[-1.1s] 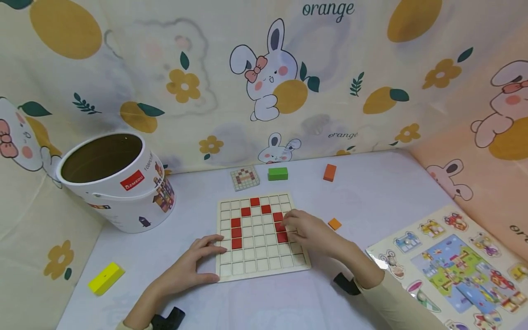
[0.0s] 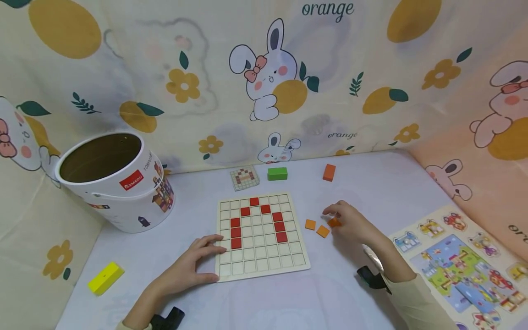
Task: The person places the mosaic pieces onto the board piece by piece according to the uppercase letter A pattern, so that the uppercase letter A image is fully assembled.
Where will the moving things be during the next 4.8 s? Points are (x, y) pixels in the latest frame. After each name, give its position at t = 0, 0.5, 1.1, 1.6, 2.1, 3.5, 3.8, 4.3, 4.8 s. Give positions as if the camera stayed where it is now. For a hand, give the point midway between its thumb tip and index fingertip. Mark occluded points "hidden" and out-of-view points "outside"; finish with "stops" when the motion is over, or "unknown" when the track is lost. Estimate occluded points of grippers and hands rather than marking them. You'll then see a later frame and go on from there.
orange square mosaic tile: (334, 223) (329, 223) (325, 225) (326, 233) (325, 227) (247, 231) stops
right hand: (333, 222) (332, 222) (330, 225) (326, 226) (325, 227) (253, 224) (287, 217) (309, 222) (307, 221)

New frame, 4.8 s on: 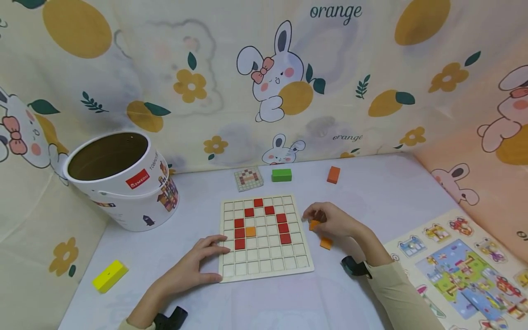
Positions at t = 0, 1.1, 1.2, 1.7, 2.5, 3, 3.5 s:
orange square mosaic tile: (314, 225) (261, 226) (260, 229) stops
orange square mosaic tile: (326, 243) hidden hidden hidden (326, 245) (323, 241) (279, 226)
right hand: (312, 223) (263, 229) (263, 229) (273, 226) (326, 245) (322, 241) (285, 226)

